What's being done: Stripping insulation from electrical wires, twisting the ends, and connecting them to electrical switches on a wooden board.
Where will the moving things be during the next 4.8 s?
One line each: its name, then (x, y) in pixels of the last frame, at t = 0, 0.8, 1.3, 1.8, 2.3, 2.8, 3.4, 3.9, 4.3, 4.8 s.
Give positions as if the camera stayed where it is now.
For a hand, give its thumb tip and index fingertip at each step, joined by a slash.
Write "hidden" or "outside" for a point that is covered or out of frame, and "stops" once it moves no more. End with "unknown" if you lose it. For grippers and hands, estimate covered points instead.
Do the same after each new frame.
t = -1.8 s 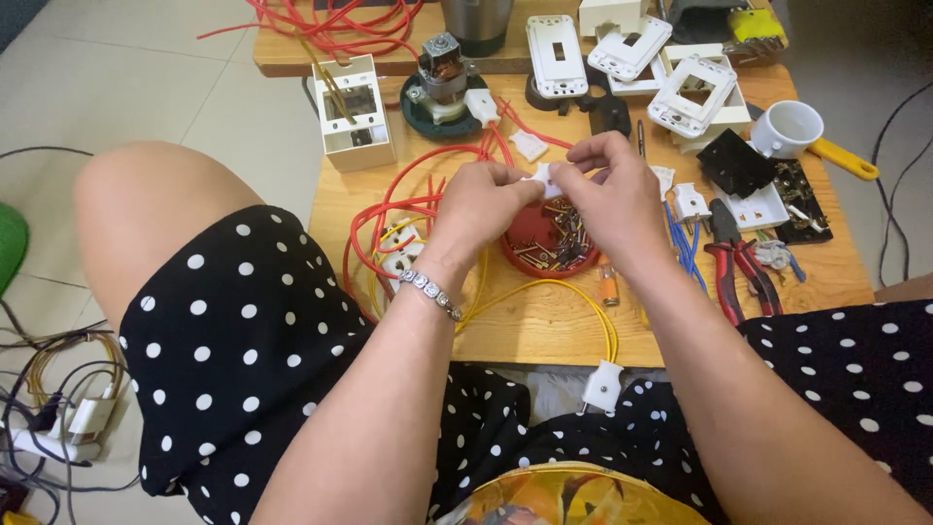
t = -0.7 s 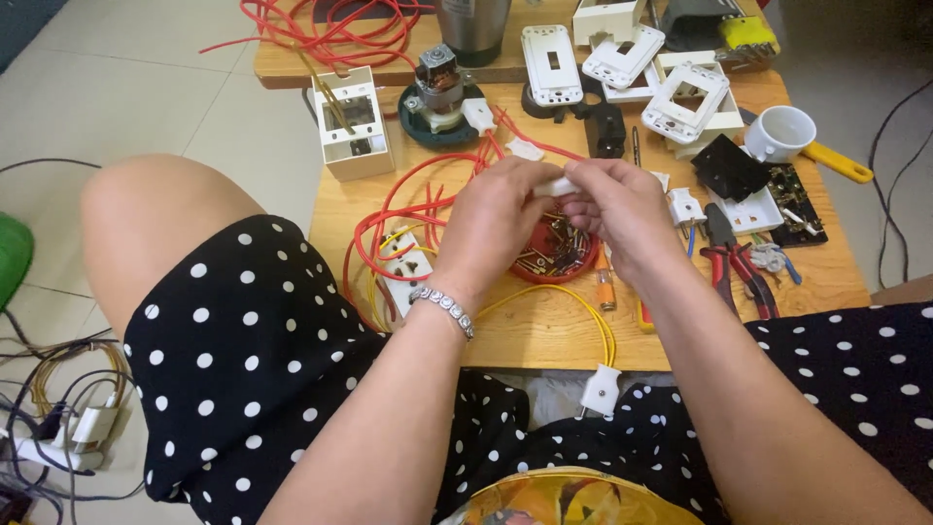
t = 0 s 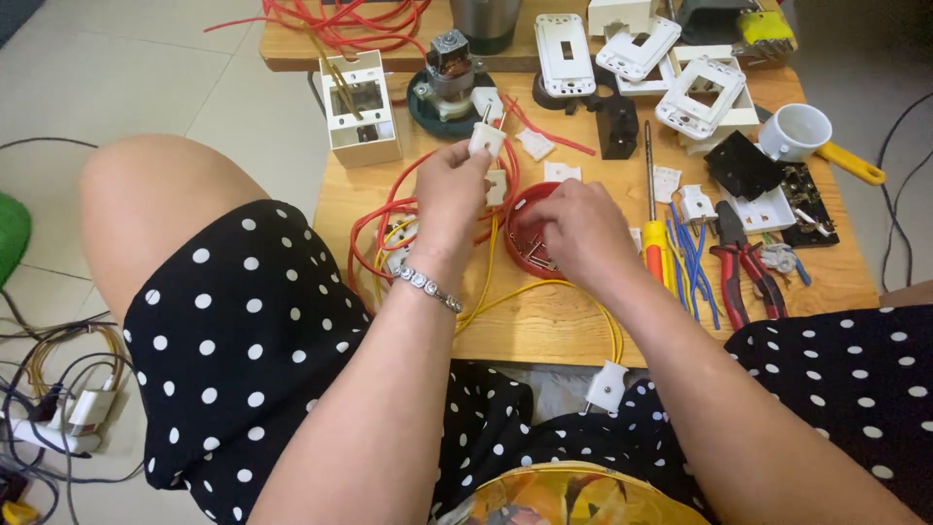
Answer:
white two-pin plug with red lead: (487, 140) (514, 152) (512, 158) (540, 169) (548, 173) (549, 179) (518, 163) (534, 176) (537, 181) (527, 173)
small orange screwdriver: (613, 283) (613, 283) (613, 283) (613, 283) (613, 283) (613, 283) (613, 283) (613, 283) (629, 309) (572, 202)
left hand: (485, 150)/(472, 148) (511, 166)/(506, 161) (510, 171)/(502, 167) (537, 179)/(530, 179) (544, 188)/(539, 184) (548, 195)/(542, 189) (516, 184)/(509, 174) (532, 192)/(523, 180) (534, 195)/(525, 185) (520, 190)/(514, 181)
right hand: (555, 225)/(525, 226) (548, 243)/(539, 237) (522, 250)/(533, 242) (556, 186)/(558, 180) (558, 190)/(562, 187) (556, 193)/(564, 189) (592, 215)/(596, 215) (616, 253)/(621, 253) (609, 259)/(626, 264) (592, 215)/(582, 214)

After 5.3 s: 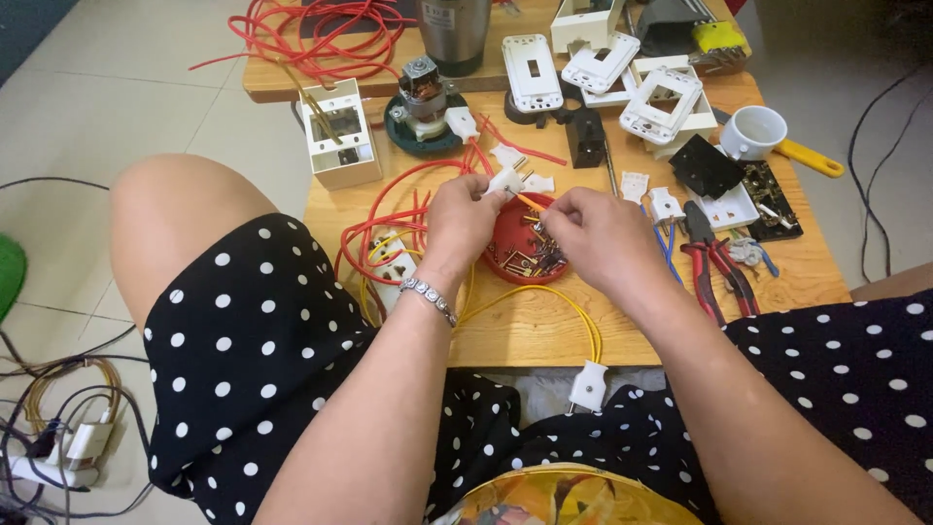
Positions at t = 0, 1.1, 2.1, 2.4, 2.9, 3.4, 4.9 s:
small orange screwdriver: (532, 204) (543, 220) (529, 213) (547, 237) (538, 221) stops
right hand: (551, 218)/(554, 220) (542, 238)/(545, 219) (539, 230)/(535, 224) (547, 220)/(528, 230) (542, 239)/(539, 225) (531, 218)/(537, 226) (529, 238)/(544, 231)

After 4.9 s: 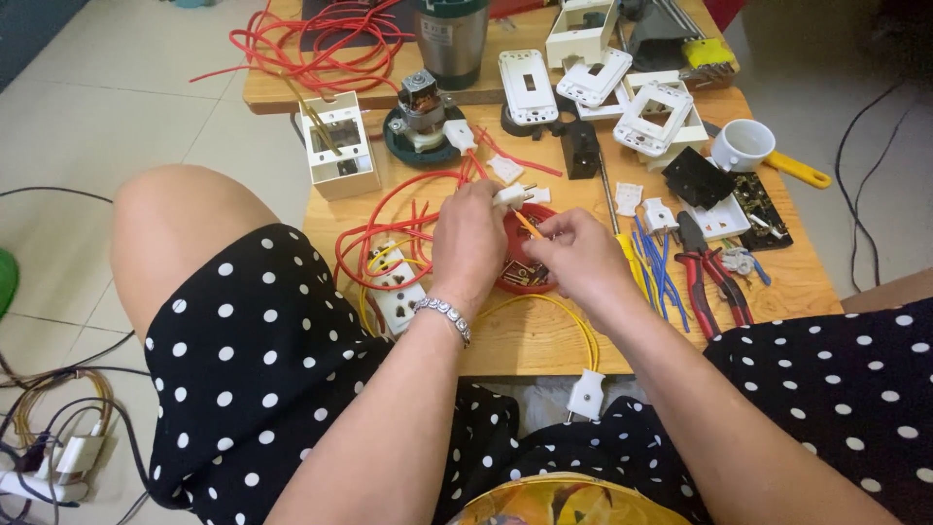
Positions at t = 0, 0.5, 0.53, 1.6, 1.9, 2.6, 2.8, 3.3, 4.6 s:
right hand: (527, 246)/(543, 239) (528, 238)/(544, 232) (530, 241)/(545, 233) (542, 245)/(543, 236) (540, 230)/(536, 239) (542, 248)/(547, 235) (541, 238)/(535, 240) stops

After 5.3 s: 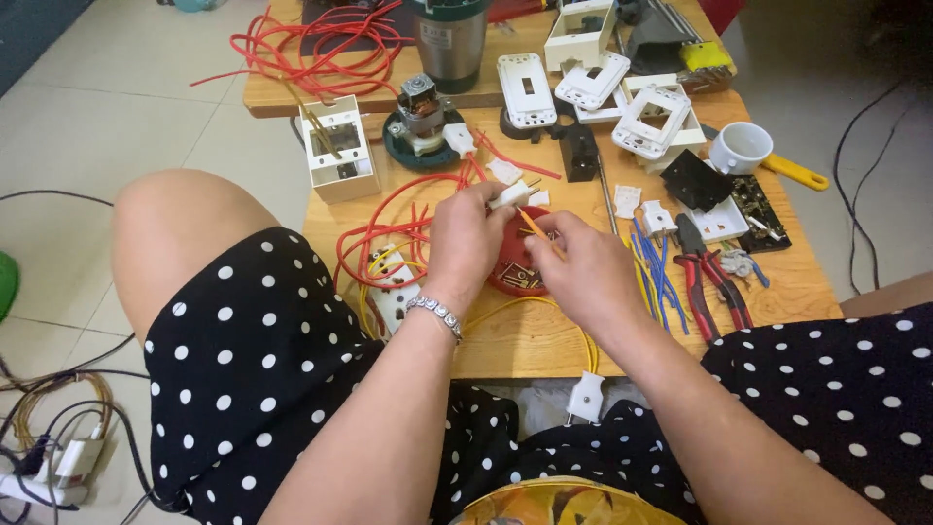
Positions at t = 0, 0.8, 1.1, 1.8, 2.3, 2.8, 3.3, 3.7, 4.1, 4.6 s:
white two-pin plug with red lead: (512, 195) (516, 200) (516, 194) (512, 191) (512, 193) (513, 193) (500, 191) (483, 180) (467, 171) (431, 169)
small orange screwdriver: (541, 233) (549, 244) (553, 237) (537, 220) (534, 220) (548, 241) (528, 220) (548, 211) (591, 215) (604, 213)
left hand: (509, 214)/(507, 196) (513, 216)/(512, 197) (513, 212)/(512, 191) (511, 208)/(505, 191) (510, 209)/(508, 193) (510, 210)/(509, 191) (501, 204)/(496, 193) (481, 194)/(476, 186) (470, 190)/(453, 164) (432, 199)/(426, 147)
right hand: (533, 246)/(533, 232) (550, 232)/(539, 233) (555, 226)/(545, 231) (549, 238)/(543, 219) (548, 233)/(544, 222) (553, 233)/(544, 228) (537, 227)/(529, 221) (554, 225)/(549, 211) (578, 228)/(583, 204) (600, 237)/(609, 204)

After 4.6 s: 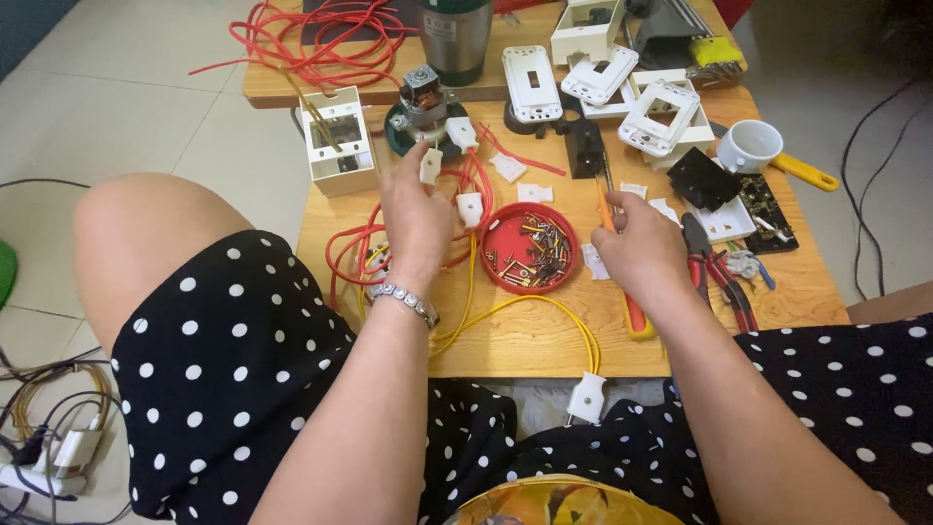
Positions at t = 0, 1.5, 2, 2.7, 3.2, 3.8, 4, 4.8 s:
white two-pin plug with red lead: (430, 166) hidden hidden hidden hidden hidden (447, 186) (447, 186)
small orange screwdriver: (606, 213) hidden (663, 204) (643, 208) (645, 198) hidden hidden hidden
left hand: (431, 196)/(425, 143) (477, 197)/(475, 166) (482, 202)/(484, 166) (490, 205)/(489, 172) (485, 202)/(487, 187) (465, 205)/(473, 193) (477, 223)/(489, 216) (514, 259)/(525, 253)
right hand: (601, 237)/(612, 204) (583, 201)/(568, 194) (691, 218)/(680, 209) (677, 223)/(657, 212) (676, 212)/(663, 199) (636, 217)/(636, 211) (607, 225)/(597, 219) (584, 248)/(578, 240)

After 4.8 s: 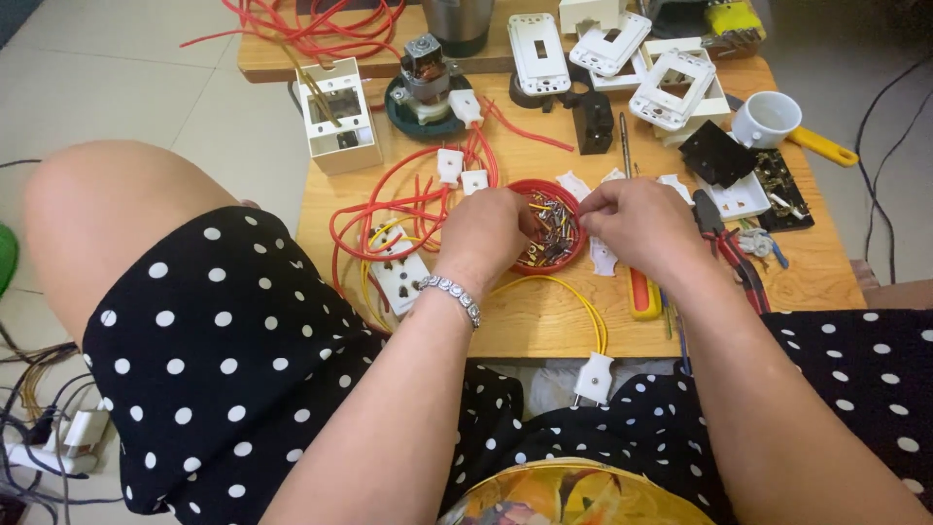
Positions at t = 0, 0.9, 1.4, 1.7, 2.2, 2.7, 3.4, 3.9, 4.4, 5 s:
small orange screwdriver: hidden (656, 206) (597, 191) (600, 173) (549, 200) (545, 194) (552, 193) (546, 193) (548, 194) (557, 198)
brass plug pin: hidden hidden (557, 196) (559, 183) (509, 170) (510, 160) (514, 157) (512, 163) (515, 161) (520, 165)
left hand: (519, 239)/(530, 233) (535, 209)/(554, 199) (545, 211)/(560, 195) (560, 190)/(551, 179) (497, 160)/(504, 160) (502, 162)/(510, 156) (507, 159)/(515, 154) (506, 166)/(512, 162) stops
right hand: (592, 228)/(585, 219) (668, 219)/(668, 216) (570, 212)/(570, 209) (571, 196)/(565, 199) (555, 227)/(553, 197) (570, 205)/(557, 191) (575, 197)/(562, 189) (571, 212)/(558, 195) (578, 209)/(562, 216) (577, 226)/(566, 200)

